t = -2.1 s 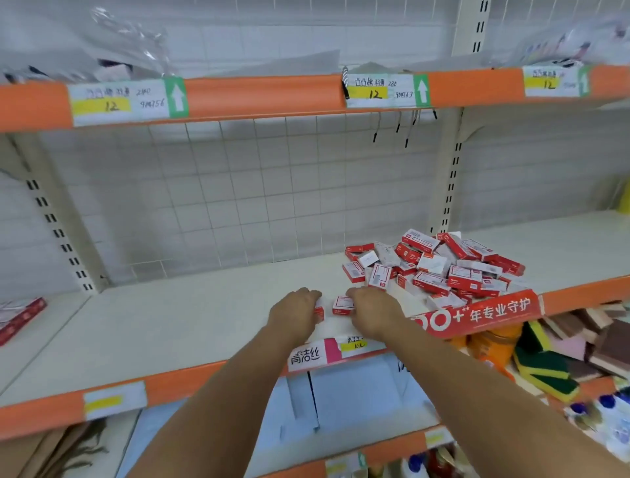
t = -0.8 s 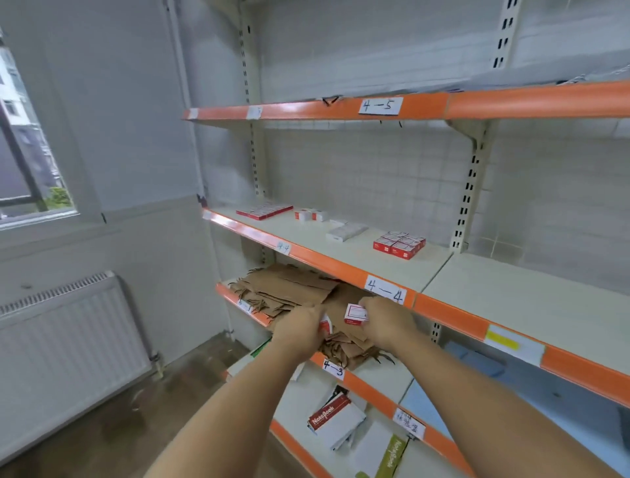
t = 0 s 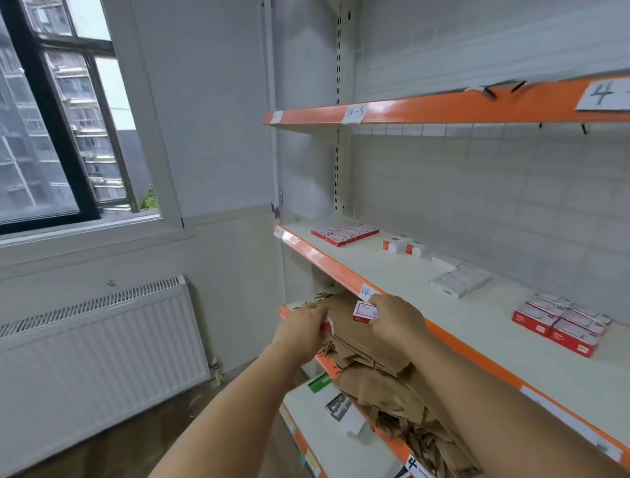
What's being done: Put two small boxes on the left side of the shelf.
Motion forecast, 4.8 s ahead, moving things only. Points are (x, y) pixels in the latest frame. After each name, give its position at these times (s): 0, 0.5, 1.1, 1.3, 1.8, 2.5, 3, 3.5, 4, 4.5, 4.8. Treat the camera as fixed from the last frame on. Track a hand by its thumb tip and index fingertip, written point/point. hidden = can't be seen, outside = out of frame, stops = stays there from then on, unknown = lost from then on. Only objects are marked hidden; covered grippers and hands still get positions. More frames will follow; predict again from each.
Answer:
flat red and white staple box: (365, 311) (323, 259) (337, 232) (343, 231) (353, 224) (355, 222) (349, 217) stops
small white box with orange-red patch: (326, 325) (287, 272) (303, 233) (310, 228) (328, 225) (334, 222) (339, 215) (367, 233) (390, 258) (396, 263) (409, 265)
left hand: (323, 325)/(329, 316) (284, 269)/(289, 261) (300, 229)/(305, 222) (307, 223)/(312, 215) (326, 220)/(332, 216) (333, 220)/(337, 215) (335, 216)/(343, 202) (363, 235)/(372, 219) (384, 260)/(392, 244) (375, 246)/(388, 239) (382, 246)/(393, 230)
right hand: (370, 318)/(370, 297) (319, 261)/(326, 250) (334, 234)/(342, 226) (339, 233)/(346, 226) (347, 223)/(357, 218) (354, 220)/(360, 216) (342, 217)/(349, 206) (363, 232)/(369, 226) (387, 256)/(399, 251) (392, 258)/(402, 254) (411, 264)/(416, 261)

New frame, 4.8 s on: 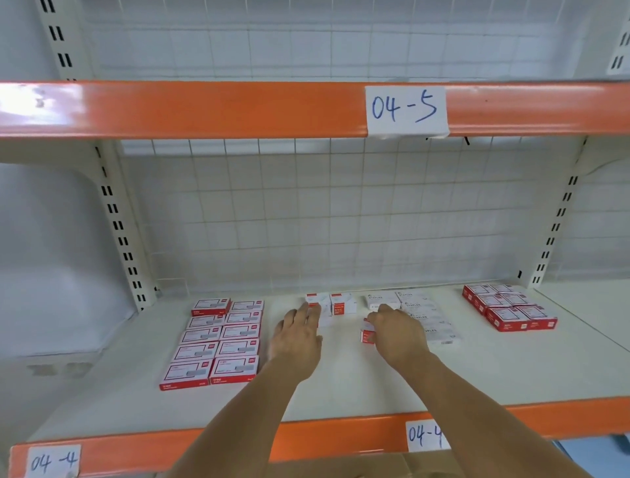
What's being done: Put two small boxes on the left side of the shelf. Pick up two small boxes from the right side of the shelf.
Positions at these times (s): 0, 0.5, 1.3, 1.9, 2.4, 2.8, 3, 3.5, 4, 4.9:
small white box with orange-red patch: (369, 333) (344, 319) stops
left hand: (320, 329)/(315, 297) (321, 326)/(317, 300) (387, 335)/(379, 314) outside outside outside outside outside outside outside
right hand: (381, 332)/(373, 322) (365, 325)/(351, 313) (421, 339)/(428, 321) outside outside outside outside outside outside outside

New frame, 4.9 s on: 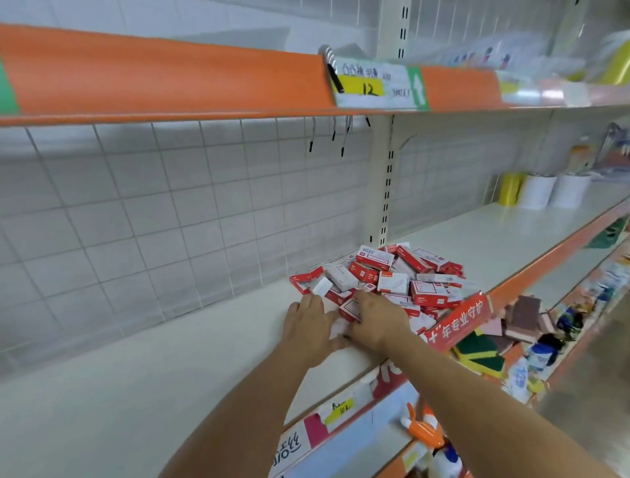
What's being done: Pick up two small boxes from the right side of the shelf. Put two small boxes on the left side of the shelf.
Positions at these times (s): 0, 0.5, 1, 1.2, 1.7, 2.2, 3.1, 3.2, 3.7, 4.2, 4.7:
small plain white box: (338, 327) (304, 346) (134, 453) outside hidden hidden hidden hidden hidden hidden hidden
flat red and white staple box: (351, 309) (328, 324) (183, 412) outside hidden hidden hidden hidden hidden hidden hidden
left hand: (352, 331)/(340, 307) (305, 350)/(295, 328) (122, 469)/(119, 429) outside unknown
right hand: (347, 320)/(354, 297) (339, 332)/(324, 304) (214, 414)/(181, 392) outside unknown

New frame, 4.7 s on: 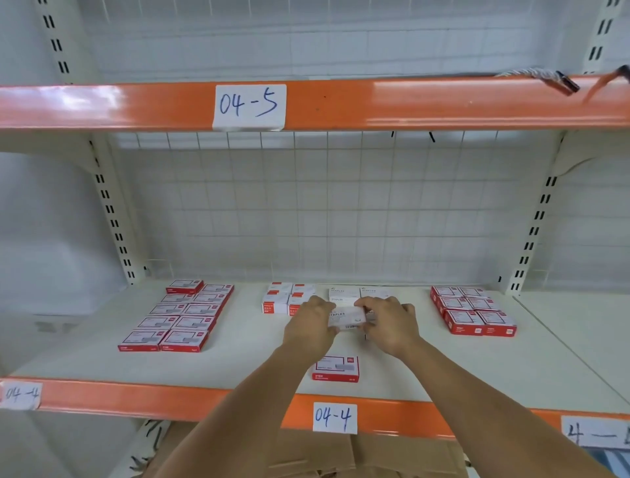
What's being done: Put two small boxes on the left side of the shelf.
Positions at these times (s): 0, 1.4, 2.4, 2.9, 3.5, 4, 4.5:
flat red and white staple box: (336, 368) (336, 368) (288, 353) (216, 326) (203, 285) (204, 281) (187, 279)
left hand: (338, 321)/(333, 295) (352, 312)/(351, 295) (246, 335)/(247, 323) (167, 324)/(179, 310) (159, 291)/(175, 274) (192, 279)/(199, 273) (194, 280)/(201, 267)
right hand: (365, 317)/(354, 299) (384, 314)/(384, 308) (292, 357)/(287, 334) (231, 331)/(231, 309) (221, 293)/(221, 278) (224, 289)/(224, 275) (216, 288)/(225, 272)

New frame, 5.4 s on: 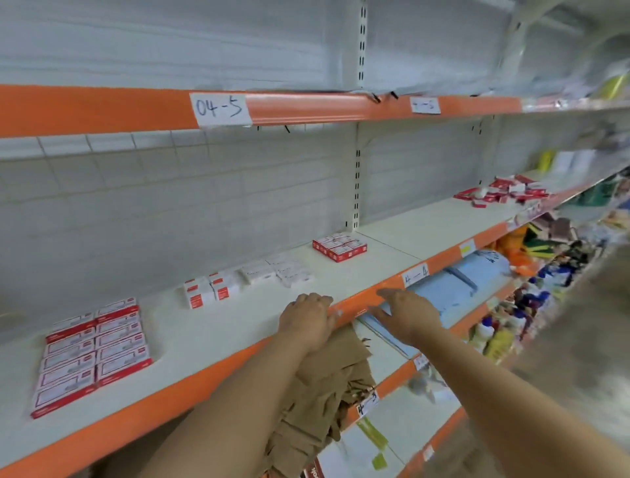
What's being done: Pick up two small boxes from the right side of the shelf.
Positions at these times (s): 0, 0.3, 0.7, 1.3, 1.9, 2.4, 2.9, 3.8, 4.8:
flat red and white staple box: (479, 204) (479, 204) (479, 204) (479, 204) (479, 204) (479, 204) (475, 206) (467, 210) (446, 224)
small white box with orange-red patch: hidden hidden hidden (480, 194) (480, 194) (480, 194) (480, 196) (479, 200) (459, 217)
left hand: (341, 308)/(333, 297) (436, 321)/(421, 310) (497, 306)/(482, 299) (513, 238)/(503, 235) (521, 207)/(511, 205) (498, 202)/(490, 196) (481, 204)/(482, 198) (466, 211)/(463, 202) (449, 222)/(440, 215)
right hand: (371, 304)/(378, 291) (454, 321)/(459, 304) (514, 307)/(520, 294) (527, 249)/(533, 240) (552, 211)/(551, 204) (515, 201)/(509, 192) (485, 193)/(476, 188) (479, 198)/(477, 190) (463, 217)/(451, 210)

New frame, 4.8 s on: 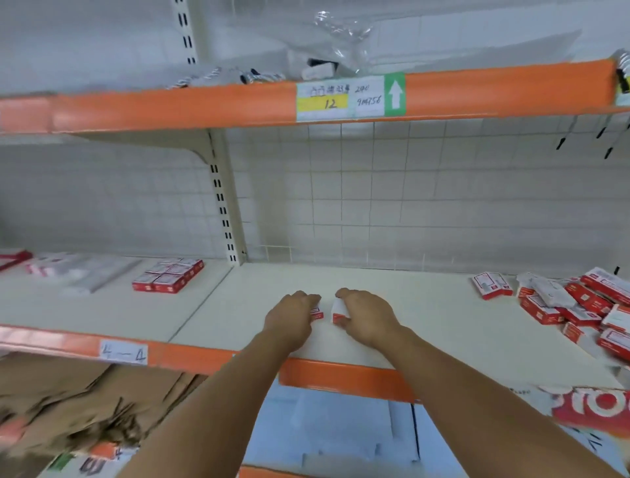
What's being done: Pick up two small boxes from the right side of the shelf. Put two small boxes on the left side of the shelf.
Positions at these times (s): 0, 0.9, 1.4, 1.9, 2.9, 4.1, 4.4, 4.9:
flat red and white staple box: (316, 312) outside outside outside outside outside outside outside
small white box with orange-red patch: (341, 311) (5, 364) outside outside outside stops
left hand: (302, 311)/(315, 293) outside outside outside outside outside outside outside
right hand: (333, 315)/(334, 294) outside/(9, 349) outside outside outside outside outside outside

